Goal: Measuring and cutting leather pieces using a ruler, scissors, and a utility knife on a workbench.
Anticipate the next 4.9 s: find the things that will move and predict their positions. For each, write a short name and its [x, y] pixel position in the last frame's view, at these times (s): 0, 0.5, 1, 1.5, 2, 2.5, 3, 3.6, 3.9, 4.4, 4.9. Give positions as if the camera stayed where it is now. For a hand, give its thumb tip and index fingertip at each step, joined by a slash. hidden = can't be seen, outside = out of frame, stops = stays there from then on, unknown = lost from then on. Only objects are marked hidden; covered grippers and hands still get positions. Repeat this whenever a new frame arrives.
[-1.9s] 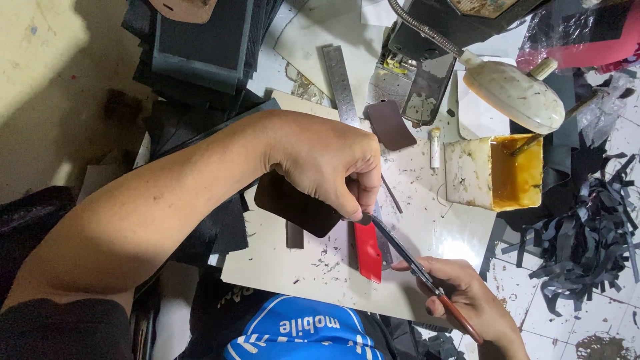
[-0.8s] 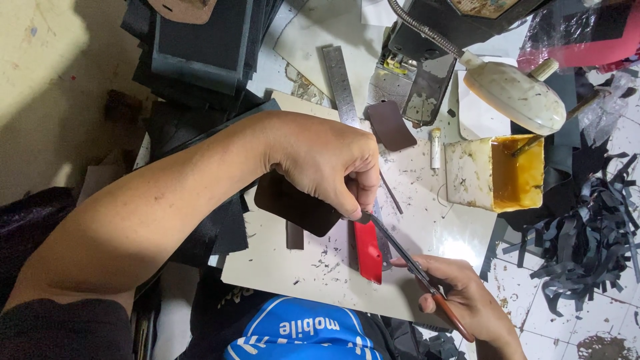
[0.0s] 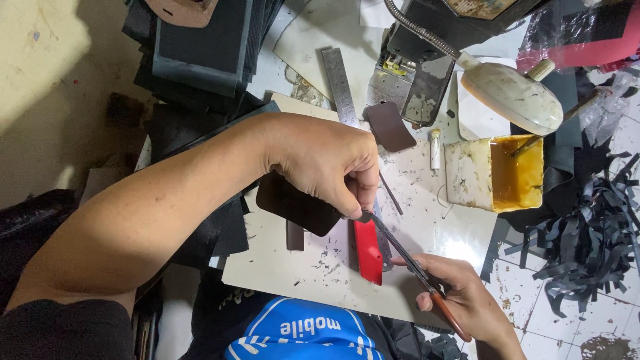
dark leather piece with tab: [303, 205] [304, 205] [359, 188] [384, 190] [393, 207] [392, 202] [377, 210] [353, 216] stops
scissors with orange handles: [418, 274] [418, 272] [430, 246] [420, 242] [411, 242] [412, 245] [410, 248] [424, 253] [421, 251] stops
left hand: [355, 214]/[359, 224] [355, 214]/[359, 224] [373, 162]/[372, 156] [392, 155]/[388, 147] [399, 160]/[407, 130] [399, 163]/[395, 158] [396, 177]/[394, 170] [388, 192]/[395, 182] [384, 198]/[402, 188] [385, 202]/[401, 195] [386, 202]/[401, 196]
right hand: [408, 289]/[394, 262] [412, 299]/[396, 263] [435, 269]/[403, 243] [425, 262]/[385, 234] [419, 264]/[378, 236] [419, 265]/[382, 236] [416, 267]/[381, 240] [401, 280]/[415, 235] [406, 276]/[424, 236] [403, 276]/[428, 237] [402, 280]/[426, 238]

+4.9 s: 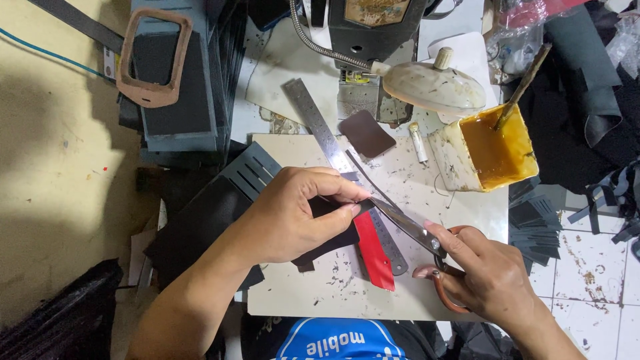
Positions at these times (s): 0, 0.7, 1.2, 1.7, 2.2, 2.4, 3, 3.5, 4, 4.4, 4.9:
dark leather piece with tab: [330, 228] [327, 228] [327, 228] [327, 228] [327, 228] [326, 228] [326, 228] [327, 229] [345, 213] stops
scissors with orange handles: [429, 242] [442, 240] [429, 243] [429, 244] [429, 244] [428, 244] [427, 246] [427, 244] [427, 229] [422, 224] [429, 223]
left hand: [357, 208]/[371, 199] [353, 208]/[366, 199] [356, 211]/[369, 203] [356, 213]/[367, 207] [355, 213]/[366, 206] [355, 213]/[366, 206] [355, 214]/[366, 207] [352, 212]/[365, 205] [352, 176]/[360, 157] [354, 180]/[360, 167] [361, 190]/[371, 176]
right hand: [420, 272]/[432, 227] [428, 276]/[435, 229] [419, 279]/[428, 227] [418, 279]/[427, 226] [417, 279]/[425, 229] [417, 281]/[424, 230] [416, 281]/[423, 229] [416, 281]/[419, 228] [412, 262]/[422, 219] [410, 259]/[422, 211] [418, 252]/[429, 206]

